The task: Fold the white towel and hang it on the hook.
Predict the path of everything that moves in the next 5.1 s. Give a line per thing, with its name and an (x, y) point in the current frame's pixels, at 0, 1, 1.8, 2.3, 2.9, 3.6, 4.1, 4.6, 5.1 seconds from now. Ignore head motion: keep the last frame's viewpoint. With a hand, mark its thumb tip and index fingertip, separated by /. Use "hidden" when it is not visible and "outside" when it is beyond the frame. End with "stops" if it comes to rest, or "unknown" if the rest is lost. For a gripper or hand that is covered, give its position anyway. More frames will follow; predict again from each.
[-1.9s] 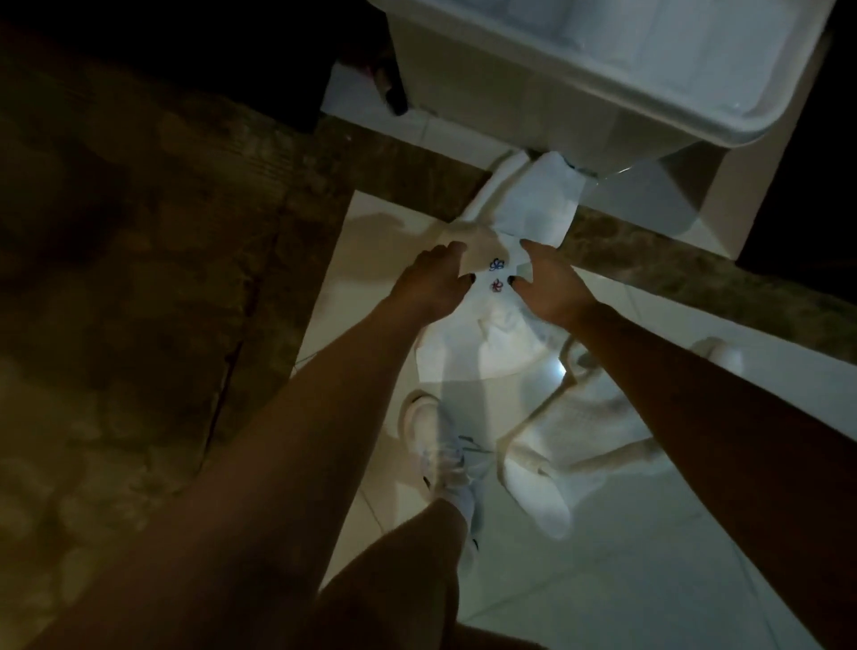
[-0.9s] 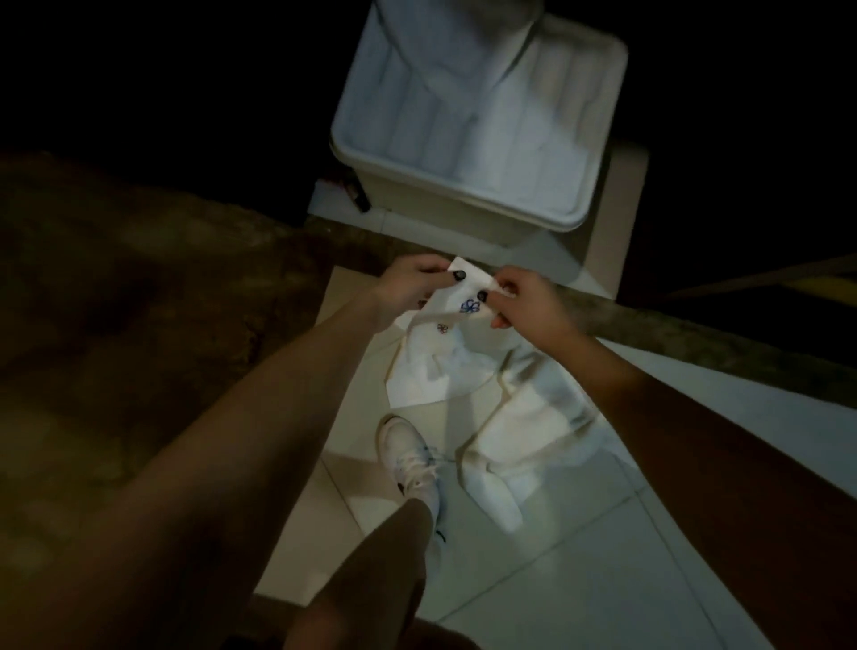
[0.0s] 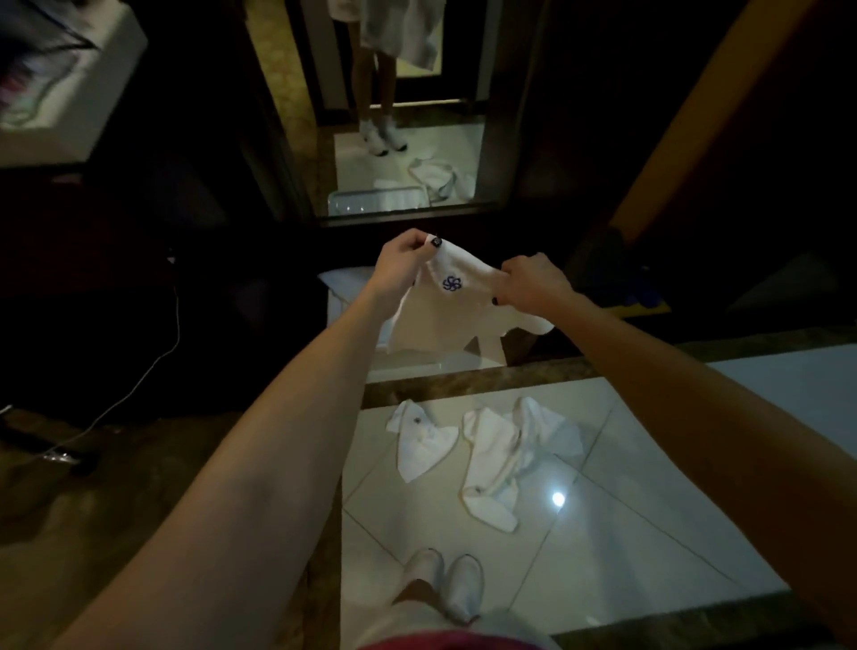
white towel with blue flower: (453, 306) outside outside outside outside outside outside outside outside
left hand: (436, 243)/(434, 254) (833, 220)/(837, 221) outside outside outside outside outside outside outside
right hand: (494, 290)/(504, 287) outside outside outside outside outside outside outside outside

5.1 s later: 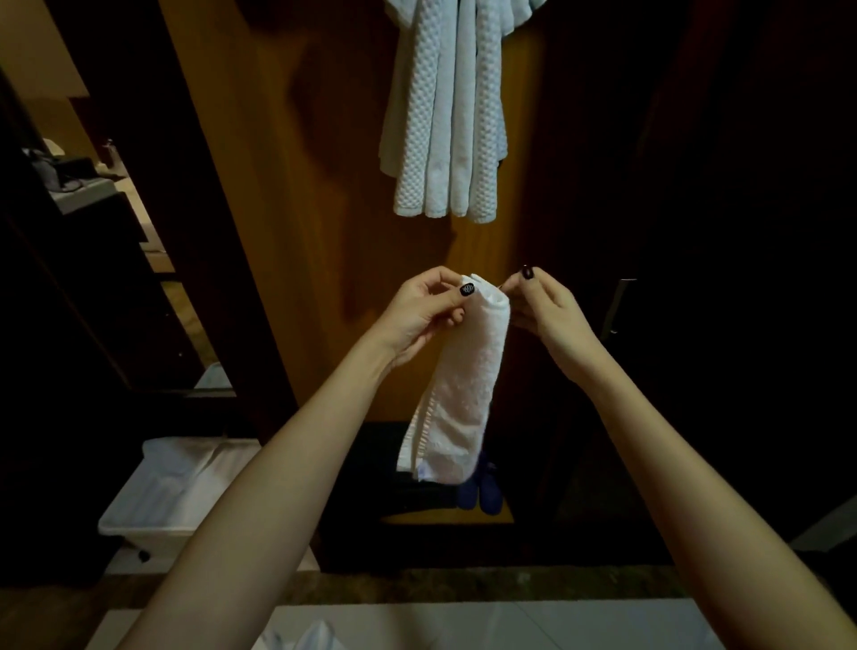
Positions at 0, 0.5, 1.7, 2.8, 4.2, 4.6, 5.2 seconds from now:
white towel with blue flower: (459, 385) (495, 352) (517, 334) (502, 343) (493, 356) (491, 375) (504, 353)
left hand: (469, 292)/(466, 290) (475, 269)/(468, 265) (517, 296)/(517, 282) (505, 255)/(493, 248) (495, 260)/(494, 262) (508, 275)/(509, 274) (500, 268)/(509, 264)
right hand: (511, 278)/(500, 291) (508, 274)/(518, 270) (539, 216)/(562, 226) (522, 241)/(529, 231) (514, 260)/(514, 257) (515, 283)/(524, 283) (516, 269)/(531, 282)

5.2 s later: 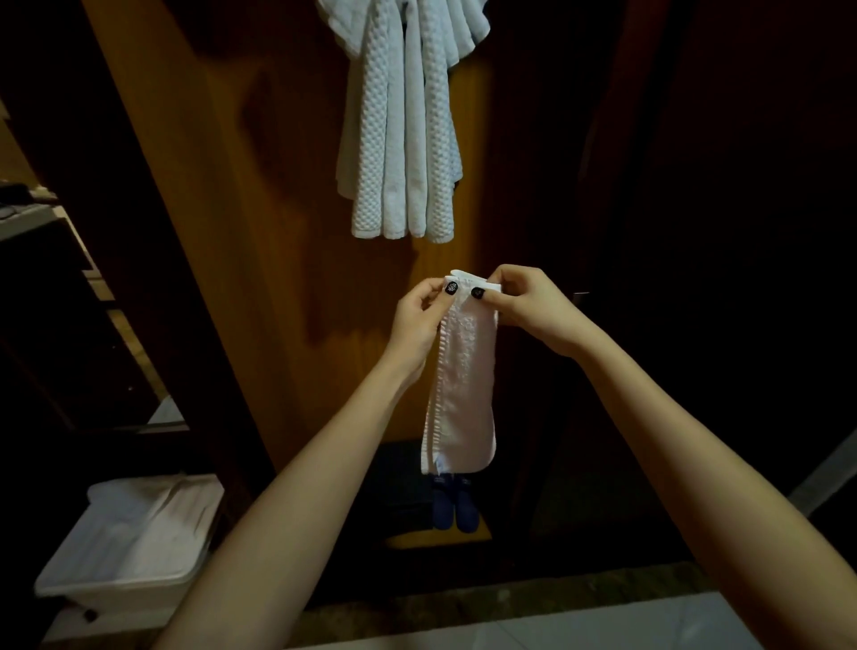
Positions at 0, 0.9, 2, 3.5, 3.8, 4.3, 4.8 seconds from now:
white towel with blue flower: (463, 373) (496, 302) (502, 298) (498, 310) (483, 253) (440, 46) outside
left hand: (456, 289)/(465, 284) (473, 332)/(460, 323) (499, 323)/(477, 346) (402, 353)/(416, 326) (377, 277)/(389, 271) (316, 64)/(320, 48) outside
right hand: (470, 290)/(485, 301) (511, 222)/(526, 225) (521, 188)/(534, 190) (595, 236)/(602, 247) (593, 197)/(607, 199) (580, 25)/(555, 6) outside

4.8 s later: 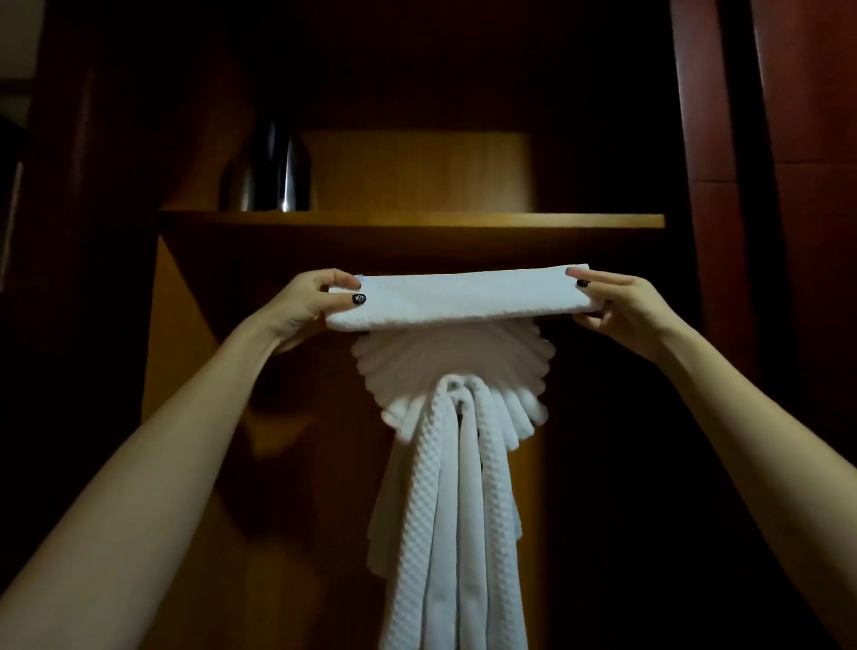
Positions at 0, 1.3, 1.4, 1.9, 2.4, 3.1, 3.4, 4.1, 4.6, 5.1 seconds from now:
left hand: (361, 301)/(362, 291) (376, 314)/(384, 321) (371, 301)/(376, 312) (414, 297)/(426, 297) (442, 325)/(439, 290) outside unknown
right hand: (577, 290)/(563, 275) (538, 336)/(552, 340) (541, 330)/(547, 332) (507, 292)/(502, 290) (482, 319)/(484, 294) outside outside unknown

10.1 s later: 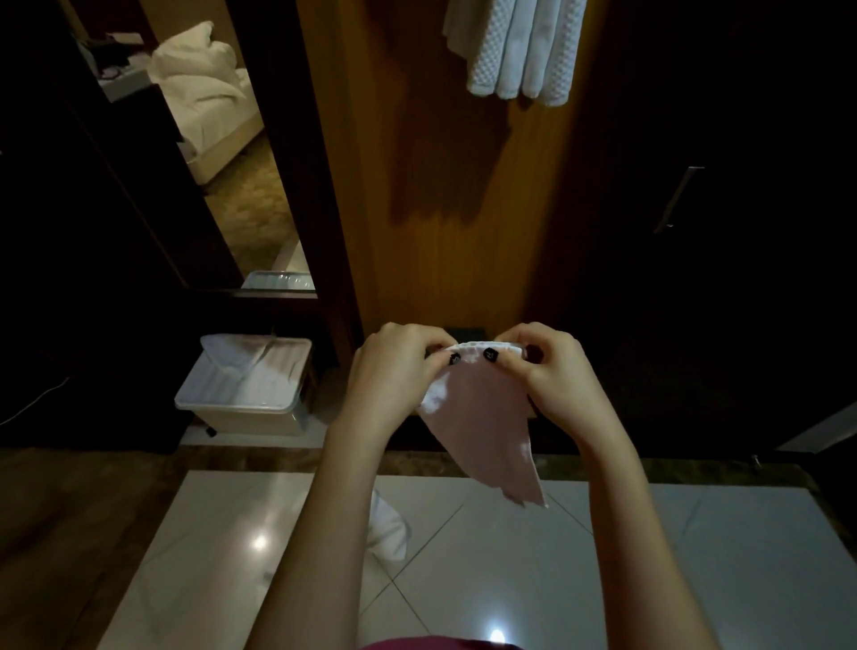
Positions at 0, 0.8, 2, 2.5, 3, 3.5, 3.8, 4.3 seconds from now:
white towel with red flower: (482, 415) (475, 388) (490, 379) (488, 375) (493, 334) (518, 244) (506, 220) (507, 244)
left hand: (454, 342)/(463, 343) (471, 329)/(466, 339) (499, 324)/(460, 330) (478, 309)/(478, 285) (498, 254)/(497, 239) (516, 151)/(512, 125) (506, 112)/(503, 81) (465, 136)/(452, 106)
right hand: (493, 347)/(488, 348) (502, 330)/(508, 339) (492, 312)/(490, 302) (490, 299)/(497, 294) (539, 225)/(541, 211) (532, 277)/(531, 265) (511, 321)/(537, 331) (565, 288)/(578, 322)

